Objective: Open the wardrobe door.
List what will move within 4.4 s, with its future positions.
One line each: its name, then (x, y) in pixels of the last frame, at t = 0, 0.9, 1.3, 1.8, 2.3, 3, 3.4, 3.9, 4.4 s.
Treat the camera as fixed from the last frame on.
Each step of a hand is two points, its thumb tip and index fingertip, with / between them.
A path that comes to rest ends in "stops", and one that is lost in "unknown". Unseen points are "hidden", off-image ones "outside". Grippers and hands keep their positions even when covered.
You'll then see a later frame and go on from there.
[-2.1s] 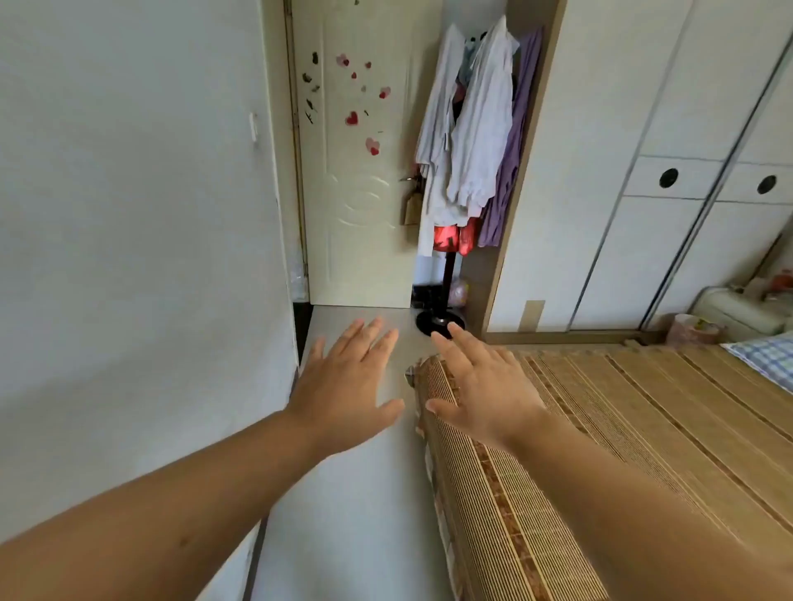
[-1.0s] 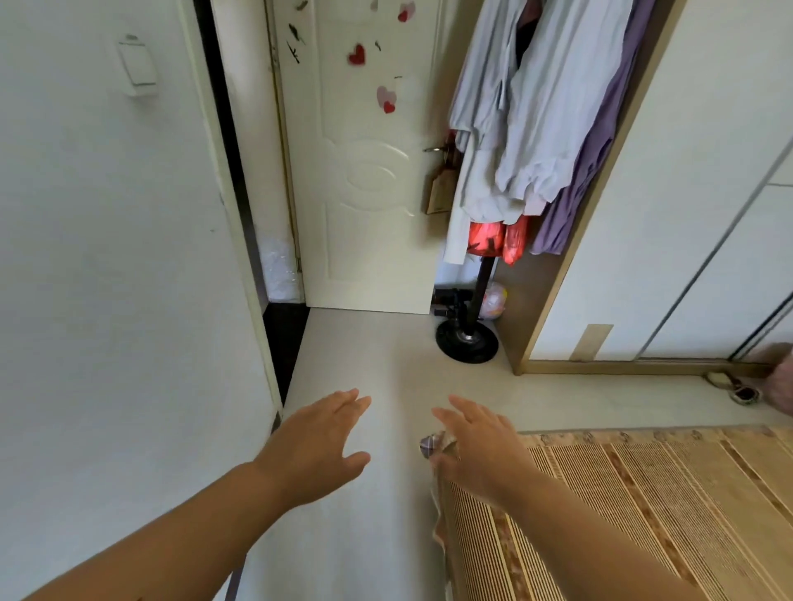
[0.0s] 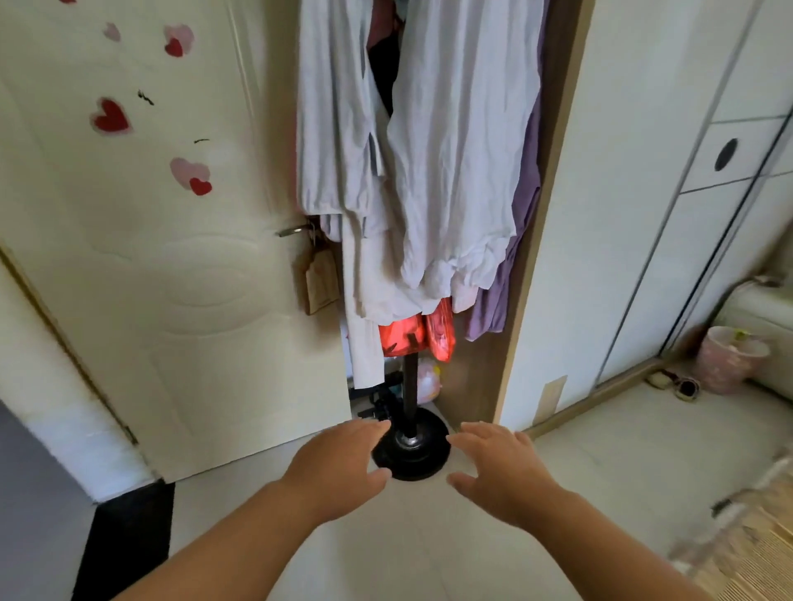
white sliding wardrobe door: (626, 186) (626, 186) (626, 186) (626, 186) (626, 186) (631, 40) (648, 46) (685, 47) (750, 36)
left hand: (392, 462)/(392, 408) (550, 318)/(560, 285) (630, 241)/(633, 212) (644, 125)/(645, 91) (630, 97)/(626, 63) (633, 77)/(632, 34) (613, 57)/(594, 30) (629, 64)/(622, 62) (675, 73)/(700, 36)
right hand: (443, 470)/(442, 427) (570, 326)/(582, 299) (644, 242)/(654, 220) (646, 118)/(669, 77) (638, 75)/(647, 36) (637, 60)/(636, 22) (645, 58)/(644, 20) (672, 58)/(672, 24) (705, 44)/(714, 9)

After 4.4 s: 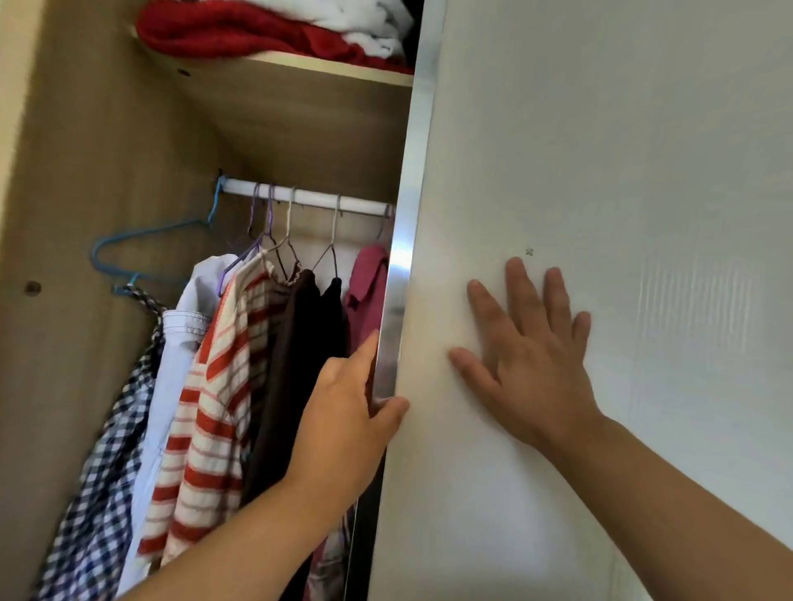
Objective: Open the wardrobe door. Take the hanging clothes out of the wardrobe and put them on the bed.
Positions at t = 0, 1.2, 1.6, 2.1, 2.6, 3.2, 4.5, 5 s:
white sliding wardrobe door: (607, 347) outside outside (610, 341) stops
checkered dress on blue hanger: (99, 496) (99, 496) (99, 496) (99, 496) (99, 496) (156, 391) (142, 465) outside
left hand: (406, 394)/(405, 325) (668, 440)/(615, 346) (655, 459)/(629, 354) (313, 448)/(309, 339) (53, 312)/outside (50, 248)/outside (135, 302)/(125, 214) (297, 403)/(323, 403)
right hand: (456, 344)/(479, 276) (626, 335)/(667, 276) (625, 339)/(674, 283) (378, 373)/(394, 309) (110, 288)/(155, 237) (137, 242)/(136, 235) (320, 300)/(290, 261) outside

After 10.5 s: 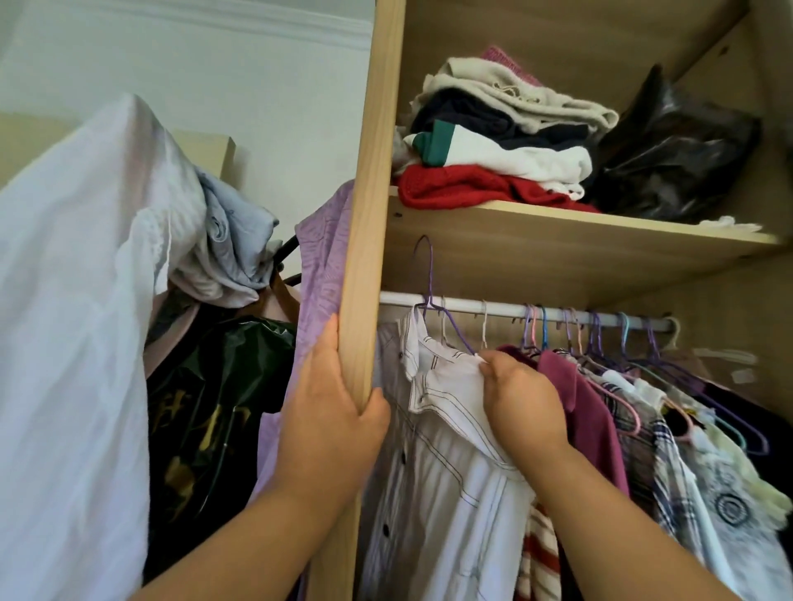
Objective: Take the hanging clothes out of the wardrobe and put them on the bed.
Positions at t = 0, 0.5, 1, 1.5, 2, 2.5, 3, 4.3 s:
white buttoned garment on purple hanger: (452, 483) outside hidden hidden hidden hidden hidden hidden
left hand: (378, 389)/(333, 311) (497, 455)/(480, 364) outside unknown
right hand: (485, 360)/(477, 359) (727, 553)/(691, 526) unknown

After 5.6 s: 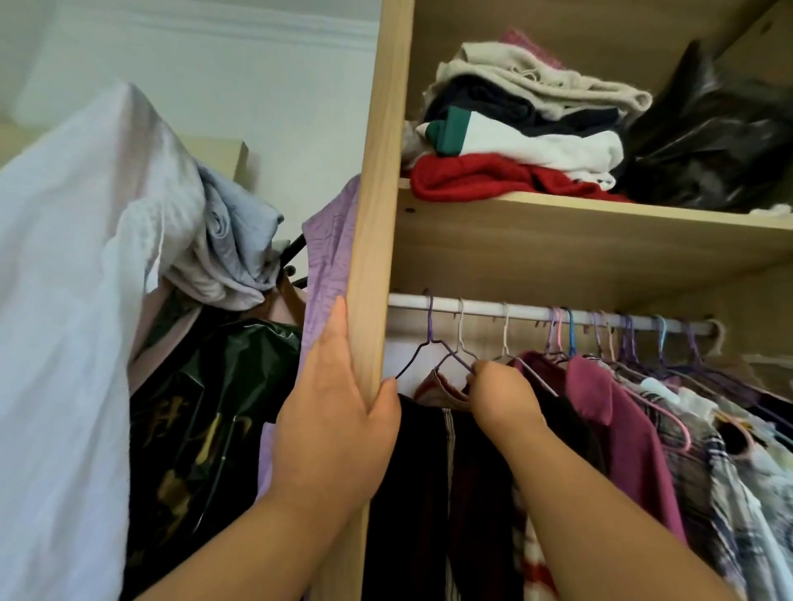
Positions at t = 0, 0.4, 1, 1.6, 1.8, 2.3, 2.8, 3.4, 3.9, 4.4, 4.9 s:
dark brown side-striped shorts on purple hanger: (440, 496) (458, 497) outside hidden hidden hidden hidden hidden hidden hidden hidden
left hand: (396, 378)/(343, 290) (381, 365)/(324, 284) outside/(591, 517) unknown
right hand: (484, 384)/(475, 382) (542, 343)/(543, 352) outside unknown

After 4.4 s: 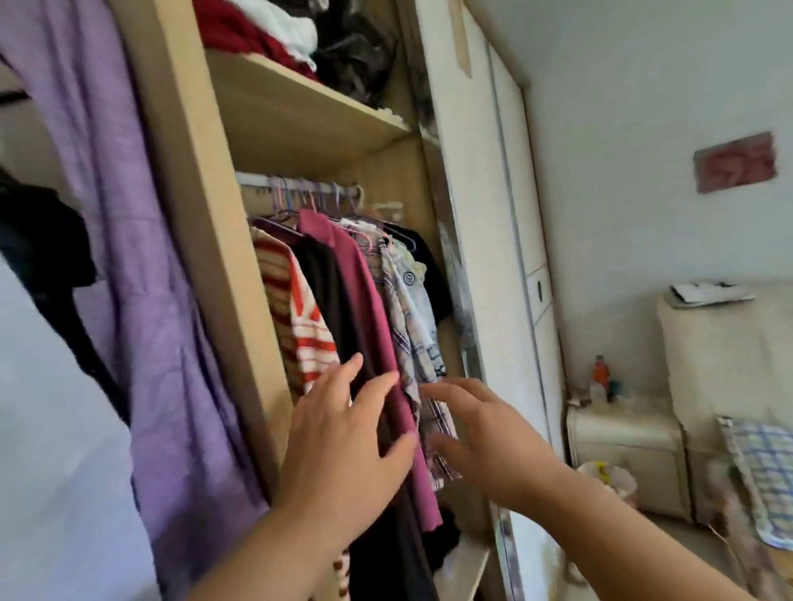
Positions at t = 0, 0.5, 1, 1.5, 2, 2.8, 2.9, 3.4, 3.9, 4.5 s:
red and white striped shirt on hanger: (301, 335) (301, 335) (284, 328) (268, 302) (353, 302) (525, 450) (543, 489) outside hidden hidden
left hand: (417, 433)/(400, 366) (255, 214)/(160, 128) (229, 203)/(169, 115) (238, 198)/(181, 108) (225, 212)/(180, 119) (410, 354)/(409, 364) (424, 368)/(427, 374) (683, 554)/(673, 579) unknown
right hand: (422, 430)/(410, 376) (296, 248)/(293, 226) (271, 230)/(269, 235) (258, 212)/(254, 222) (353, 197)/(350, 211) (578, 339)/(573, 352) (608, 374)/(598, 378) outside unknown

